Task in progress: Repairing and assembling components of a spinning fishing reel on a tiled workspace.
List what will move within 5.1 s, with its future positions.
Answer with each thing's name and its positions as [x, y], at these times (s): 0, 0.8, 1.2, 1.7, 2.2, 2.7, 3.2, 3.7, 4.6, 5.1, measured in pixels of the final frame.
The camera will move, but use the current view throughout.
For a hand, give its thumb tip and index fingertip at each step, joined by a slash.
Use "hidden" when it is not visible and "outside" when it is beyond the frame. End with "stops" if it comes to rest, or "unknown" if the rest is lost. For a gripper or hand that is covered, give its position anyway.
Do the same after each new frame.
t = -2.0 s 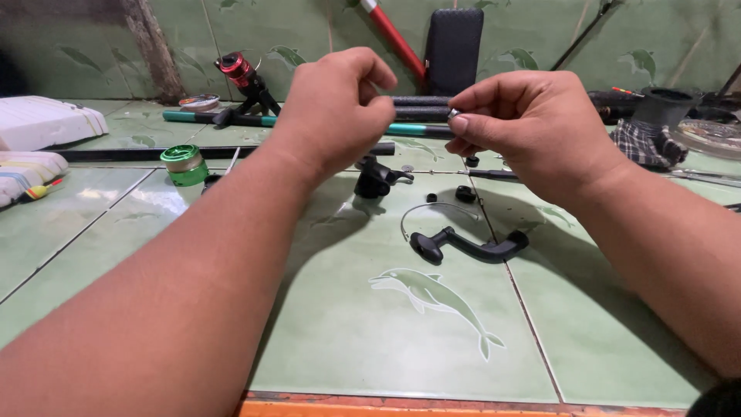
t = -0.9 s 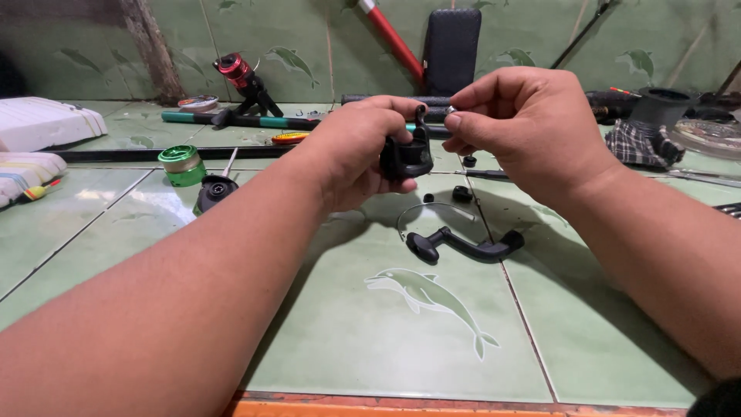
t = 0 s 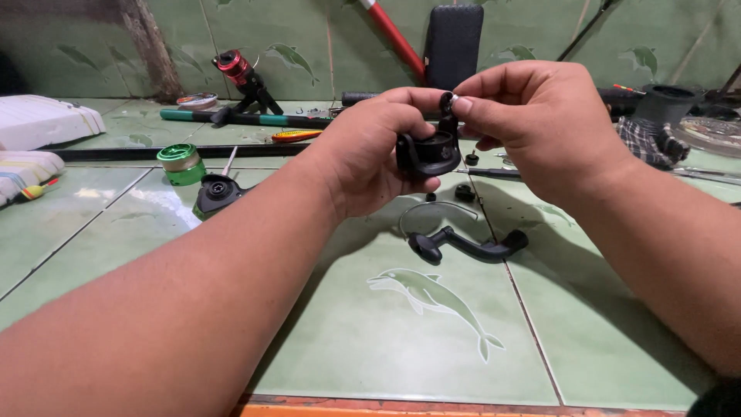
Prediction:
black and green reel rotor: [430, 149] [447, 148] [437, 165] [429, 175] [393, 154] [388, 158] stops
small black screwdriver: [497, 174] [497, 174] [497, 174] [497, 174] [497, 174] [477, 174] [513, 156] [509, 160] [518, 196] [503, 189]
small silver line roller: [454, 98] [459, 90] [453, 103] [445, 114] hidden hidden hidden hidden hidden hidden
left hand: [425, 134]/[455, 101] [438, 125]/[460, 86] [457, 123]/[452, 109] [452, 126]/[442, 130] [403, 106]/[393, 109] [400, 118]/[398, 117] [395, 119]/[393, 119] [396, 118]/[389, 121] [392, 121]/[379, 123] [393, 122]/[380, 123]
right hand: [451, 103]/[454, 101] [466, 89]/[463, 89] [459, 102]/[460, 106] [455, 115]/[456, 116] [493, 139]/[500, 153] [487, 176]/[484, 169] [490, 194]/[480, 192] [486, 200]/[486, 198] [526, 192]/[481, 176] [509, 188]/[471, 175]

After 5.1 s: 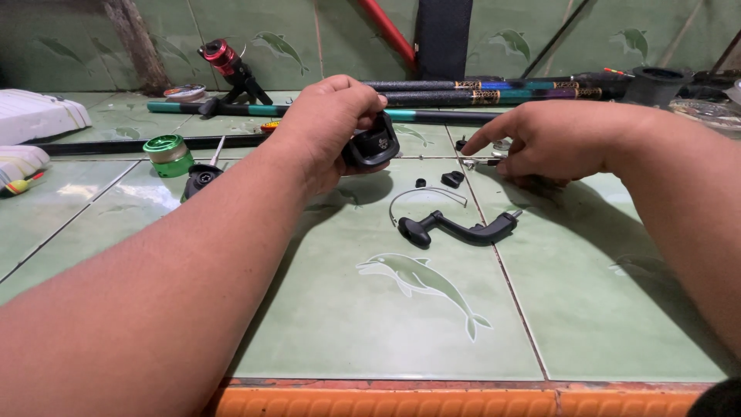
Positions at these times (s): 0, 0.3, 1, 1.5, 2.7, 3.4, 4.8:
black and green reel rotor: [373, 142] [373, 143] [373, 147] [372, 147] [370, 145] [369, 142] [395, 143]
small black screwdriver: [494, 162] [494, 162] [503, 173] [505, 172] [509, 175] [519, 167] [485, 117]
left hand: [383, 103]/[370, 105] [383, 103]/[369, 106] [381, 107]/[367, 109] [381, 106]/[368, 108] [380, 105]/[371, 106] [380, 101]/[369, 103] [410, 94]/[401, 98]
right hand: [503, 169]/[466, 158] [500, 169]/[465, 161] [511, 179]/[472, 173] [516, 179]/[476, 173] [522, 188]/[487, 188] [532, 178]/[491, 183] [459, 115]/[428, 91]

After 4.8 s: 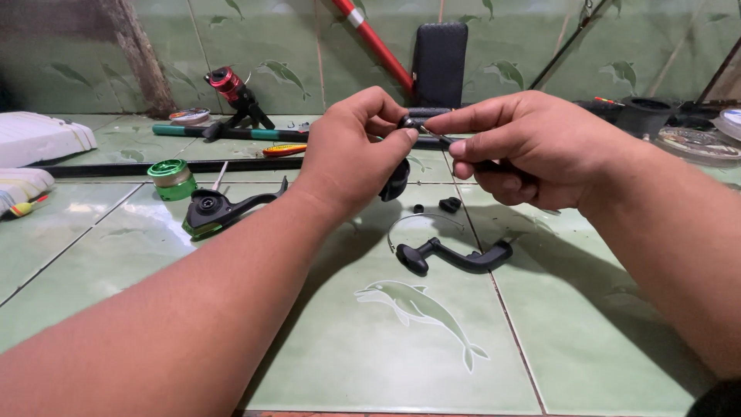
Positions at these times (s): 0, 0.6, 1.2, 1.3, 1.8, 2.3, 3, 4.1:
black and green reel rotor: [396, 177] [401, 163] [377, 164] [375, 161] [372, 157] [373, 159] [383, 154] [401, 165]
small black screwdriver: [480, 161] [480, 157] [484, 167] [483, 167] [443, 137] [442, 138] [448, 134] [451, 134]
left hand: [410, 132]/[401, 136] [403, 119]/[402, 121] [387, 120]/[404, 117] [388, 114]/[396, 112] [394, 116]/[401, 111] [397, 111]/[408, 125] [405, 106]/[408, 107] [412, 107]/[409, 119]
right hand: [457, 152]/[427, 128] [454, 144]/[428, 120] [443, 147]/[416, 123] [441, 146]/[414, 123] [441, 146]/[415, 123] [441, 148]/[416, 123] [441, 141]/[419, 121] [450, 145]/[425, 120]

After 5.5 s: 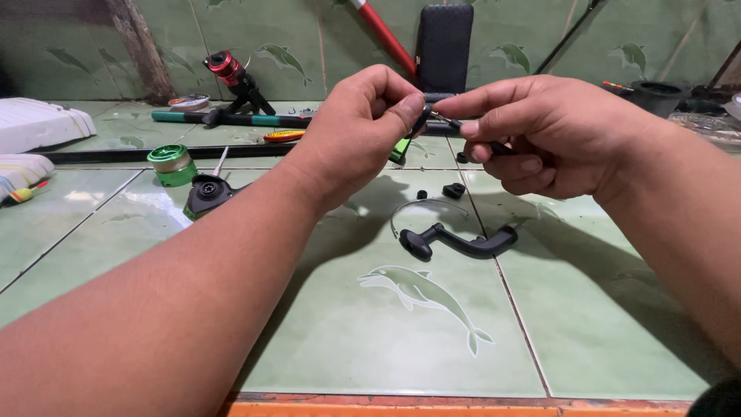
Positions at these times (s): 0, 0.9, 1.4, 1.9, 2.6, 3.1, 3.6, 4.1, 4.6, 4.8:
black and green reel rotor: [403, 146] [405, 145] [405, 149] [404, 150] [404, 150] [405, 150] [402, 155] [403, 167] stops
small silver line roller: hidden hidden hidden hidden hidden hidden [420, 108] [419, 120] stops
left hand: [421, 98]/[418, 109] [425, 97]/[414, 118] [423, 100]/[420, 111] [430, 103]/[412, 113] [431, 103]/[416, 112] [435, 99]/[409, 116] [439, 117]/[402, 122] [440, 127]/[404, 135] stops
right hand: [471, 133]/[439, 111] [464, 131]/[438, 108] [464, 131]/[436, 109] [464, 130]/[435, 107] [464, 131]/[435, 108] [466, 132]/[435, 109] [461, 134]/[436, 119] [464, 143]/[436, 121] stops

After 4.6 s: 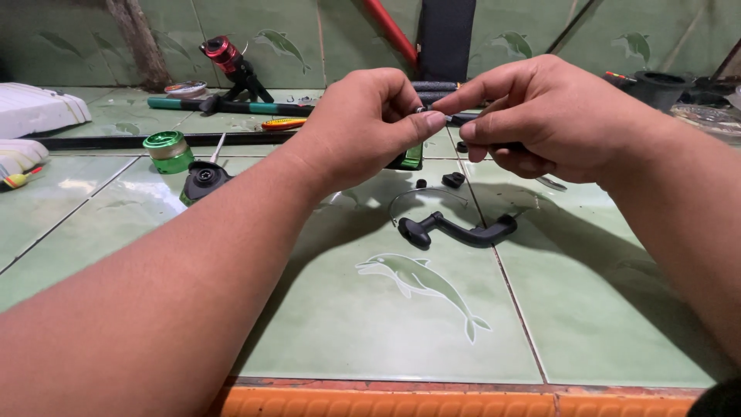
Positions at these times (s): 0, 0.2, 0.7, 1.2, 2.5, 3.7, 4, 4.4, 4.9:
black and green reel rotor: [409, 155] [409, 154] [409, 152] [408, 144] [405, 148] [403, 139] [399, 138] [397, 132] [405, 124]
small black screwdriver: [496, 141] [496, 140] [495, 141] [493, 138] [490, 139] [488, 137] [485, 135] [481, 128] [461, 109]
left hand: [442, 120]/[408, 126] [444, 116]/[405, 126] [433, 110]/[416, 128] [420, 98]/[406, 123] [425, 103]/[410, 118] [418, 102]/[423, 107] [422, 94]/[421, 99] [423, 81]/[414, 97] [417, 80]/[431, 81]
right hand: [463, 134]/[437, 114] [463, 131]/[436, 113] [460, 131]/[434, 114] [463, 127]/[437, 108] [460, 128]/[434, 108] [456, 127]/[430, 106] [454, 121]/[428, 98] [454, 114]/[429, 90] [449, 116]/[426, 84]

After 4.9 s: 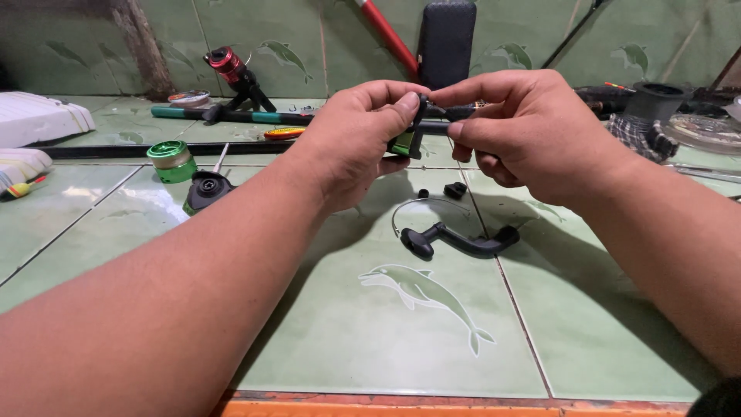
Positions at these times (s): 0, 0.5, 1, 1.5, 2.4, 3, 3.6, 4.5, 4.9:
black and green reel rotor: [406, 139] [405, 140] [408, 141] [418, 145] [425, 137] [448, 135] [452, 131] stops
small black screwdriver: [461, 125] [455, 118] [482, 142] [479, 123] [491, 119] [503, 116] [506, 103] [507, 98] [510, 96]
left hand: [418, 97]/[431, 98] [418, 95]/[431, 100] [421, 99]/[427, 105] [437, 108]/[437, 112] [398, 77]/[408, 63] [410, 173]/[429, 182] [424, 214]/[440, 218] [418, 222]/[434, 228] [419, 224]/[425, 223]
right hand: [449, 132]/[426, 101] [450, 130]/[427, 101] [449, 127]/[430, 108] [445, 114]/[442, 107] [452, 104]/[462, 110] [469, 107]/[475, 110] [472, 104]/[476, 103] stops

